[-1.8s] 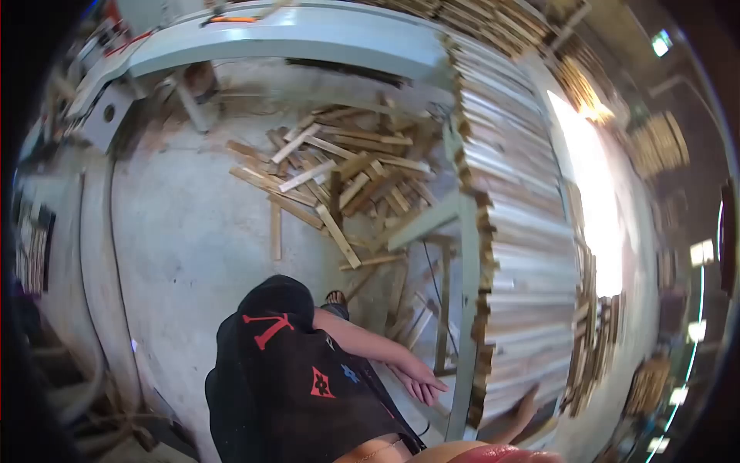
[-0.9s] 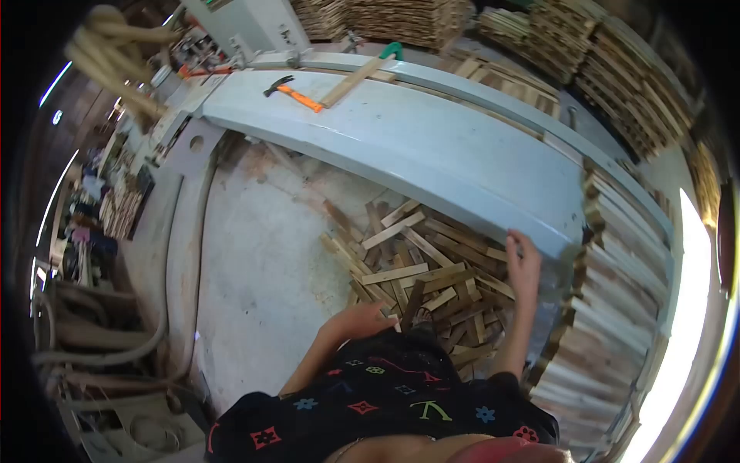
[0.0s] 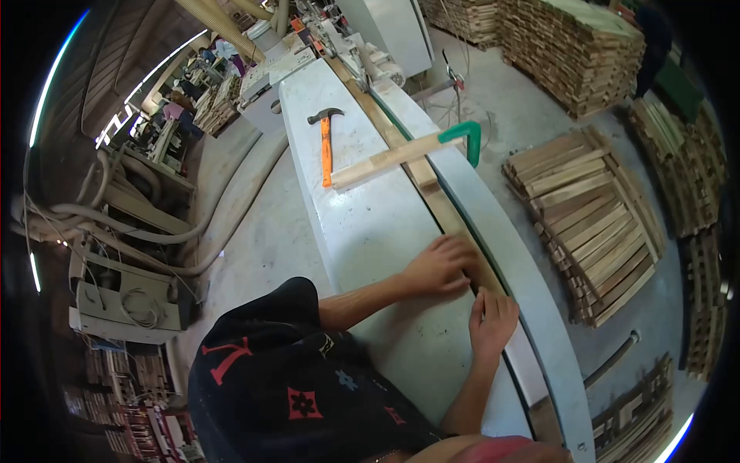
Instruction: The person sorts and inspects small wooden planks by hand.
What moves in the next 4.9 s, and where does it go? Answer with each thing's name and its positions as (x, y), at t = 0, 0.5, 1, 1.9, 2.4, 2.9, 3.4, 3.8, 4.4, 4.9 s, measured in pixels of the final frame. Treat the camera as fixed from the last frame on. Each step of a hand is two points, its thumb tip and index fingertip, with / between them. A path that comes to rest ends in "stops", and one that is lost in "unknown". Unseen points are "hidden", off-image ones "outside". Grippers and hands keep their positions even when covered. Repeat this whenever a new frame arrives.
short wooden plank: (476, 264) (478, 270) (482, 280) (471, 262) (472, 272) (464, 250) (447, 234) (450, 240) (452, 239) (449, 233)
brown wooden plank: hidden hidden hidden hidden outside (525, 374) (510, 339) stops
left hand: (467, 273)/(471, 248) (467, 259)/(457, 237) (468, 260)/(457, 236) (466, 265)/(459, 235) (464, 256)/(453, 228) (466, 259)/(454, 229) (461, 249)/(457, 233) (461, 249)/(458, 234) (458, 247)/(454, 236) (452, 241)/(443, 226)
right hand: (482, 294)/(484, 290) (483, 300)/(487, 302) (478, 299)/(481, 300) (465, 298)/(474, 292) (471, 297)/(478, 295) (543, 420)/(542, 425) outside stops

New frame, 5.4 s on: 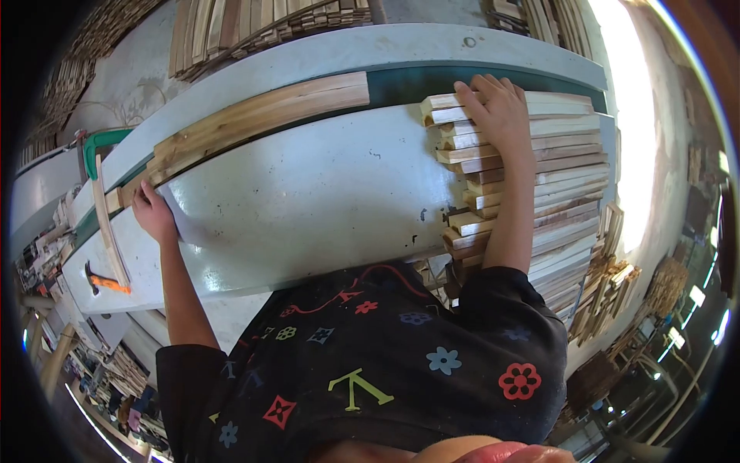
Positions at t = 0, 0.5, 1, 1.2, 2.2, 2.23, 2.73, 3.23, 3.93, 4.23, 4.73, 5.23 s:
short wooden plank: (141, 185) (139, 186) (139, 192) (136, 194) (90, 245) (90, 245) hidden hidden hidden hidden hidden hidden
pair of pale wooden planks: (515, 106) (515, 106) (515, 106) (515, 106) (515, 106) (515, 106) (515, 106) (495, 84) (243, 134) (250, 130) outside (461, 419)
left hand: (146, 182)/(144, 185) (144, 191)/(138, 189) (150, 198)/(135, 202) (149, 198)/(140, 199) (150, 204)/(137, 200) (150, 205)/(136, 200) (145, 199)/(132, 198) (147, 194)/(133, 192) (198, 170)/(176, 149) (201, 165)/(182, 152) unknown
right hand: (460, 87)/(478, 99) (460, 88)/(477, 99) (467, 93)/(480, 96) (465, 89)/(482, 99) (467, 106)/(465, 78) (468, 109)/(462, 79) (460, 90)/(464, 87) (412, 77)/(415, 61) (292, 195)/(298, 180) (414, 281)/(417, 264) outside (400, 442)/(409, 428)

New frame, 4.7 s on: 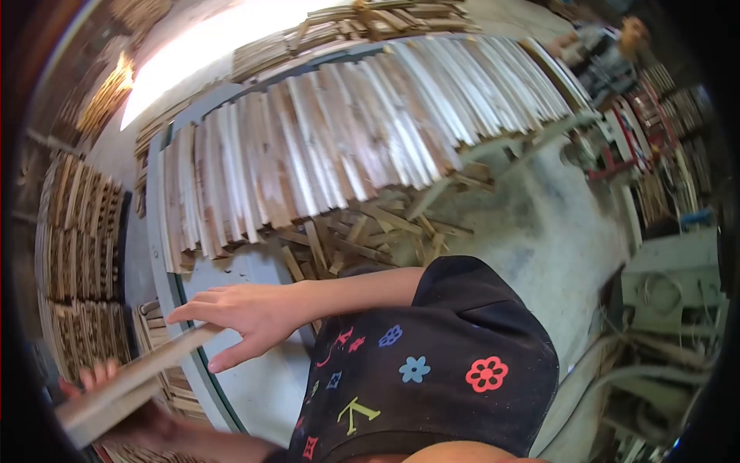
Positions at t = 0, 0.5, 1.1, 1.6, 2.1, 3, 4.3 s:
pair of pale wooden planks: (133, 382) (388, 177) (573, 147) (573, 113) (539, 91) stops
bundle of wooden planks: (553, 75) (553, 75) (553, 75) (553, 75) (549, 74) (568, 135) (571, 141)
left hand: (92, 429)/(68, 374) (392, 204)/(370, 173) (601, 181)/(574, 164) (591, 139)/(578, 133) (567, 140)/(559, 143) (583, 144)/(588, 141) (587, 154)/(592, 153)
right hand: (217, 367)/(181, 323) (473, 252)/(460, 237) (591, 169)/(584, 159) (587, 124)/(587, 116) (558, 80)/(559, 75) (593, 129)/(583, 121) (606, 119)/(599, 110)

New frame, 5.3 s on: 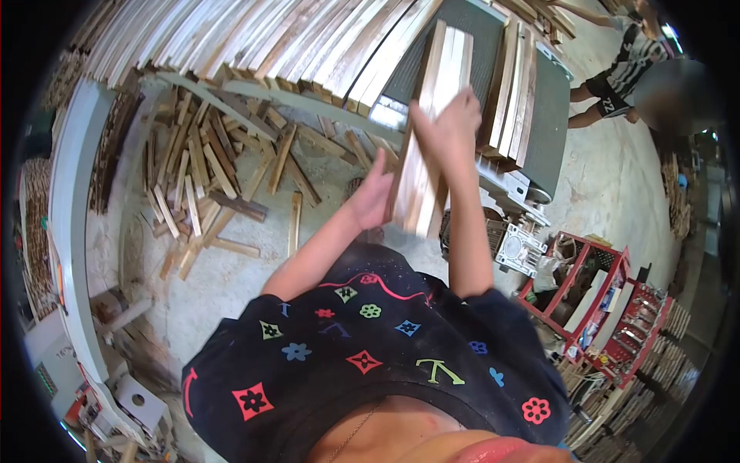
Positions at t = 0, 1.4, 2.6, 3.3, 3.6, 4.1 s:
bundle of wooden planks: (432, 130) (439, 231) (438, 227) (436, 221) (421, 207) (352, 190)
left hand: (380, 148)/(428, 172) (405, 223)/(440, 236) (401, 218)/(425, 245) (404, 221)/(437, 236) (393, 216)/(432, 235) (329, 248)/(391, 189)
right hand: (415, 109)/(472, 90) (447, 234)/(458, 209) (441, 223)/(472, 200) (465, 231)/(464, 203) (461, 213)/(451, 192) (417, 243)/(465, 175)

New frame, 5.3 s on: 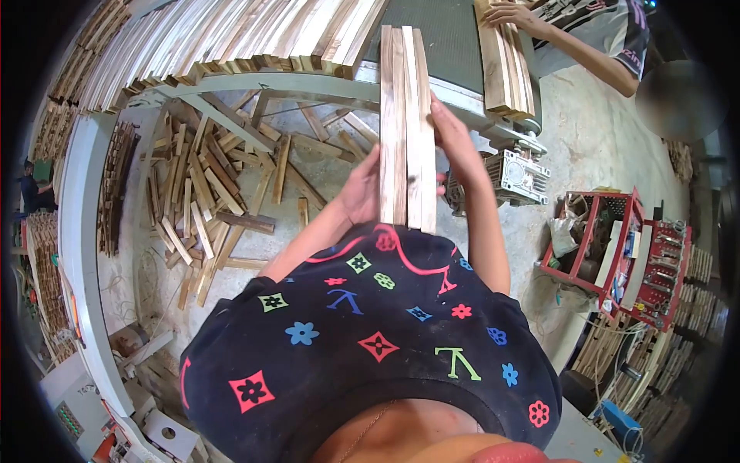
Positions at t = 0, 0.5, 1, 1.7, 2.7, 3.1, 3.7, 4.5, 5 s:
bundle of wooden planks: (407, 127) (417, 93) (405, 112) (397, 135) (396, 131) (399, 132) (416, 136) (396, 98) (362, 25)
left hand: (376, 138)/(430, 155) (368, 74)/(427, 75) (364, 101)/(423, 102) (366, 158)/(417, 165) (371, 167)/(412, 177) (368, 159)/(406, 167) (383, 174)/(414, 184) (375, 141)/(405, 153) (338, 135)/(375, 146)
right hand: (431, 108)/(427, 97) (431, 174)/(466, 103) (427, 182)/(428, 147) (614, 234)/(616, 186) (412, 106)/(424, 89) (383, 182)/(369, 144) (439, 86)/(445, 95) (372, 90)/(410, 48) (428, 13)/(455, 6)

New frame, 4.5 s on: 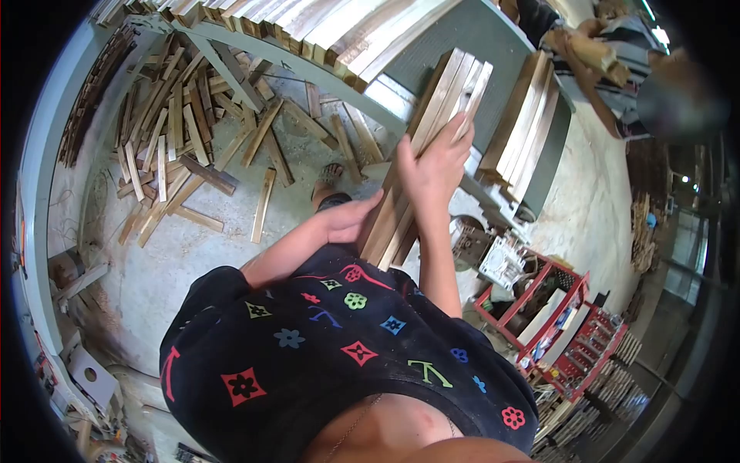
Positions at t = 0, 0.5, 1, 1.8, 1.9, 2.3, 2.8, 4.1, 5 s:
bundle of wooden planks: (425, 156) (429, 52) stops
bundle of wooden planks: (523, 125) (523, 125) (520, 113) (448, 163) (440, 170) (430, 182) (434, 185) (431, 190) (429, 195)
left hand: (382, 187)/(405, 204) (345, 158)/(376, 180) (377, 189)/(397, 210) (428, 226)/(454, 240) (413, 226)/(444, 244) (393, 224)/(430, 257) (400, 231)/(423, 249) (404, 242)/(422, 255) (405, 241)/(426, 249)
right hand: (406, 138)/(470, 115) (504, 78)/(531, 82) (512, 121)/(544, 129) (447, 225)/(500, 220) (468, 222)/(489, 212) (477, 261)/(496, 238) (476, 227)/(477, 215) (479, 197)/(477, 192) (499, 205)/(518, 201)

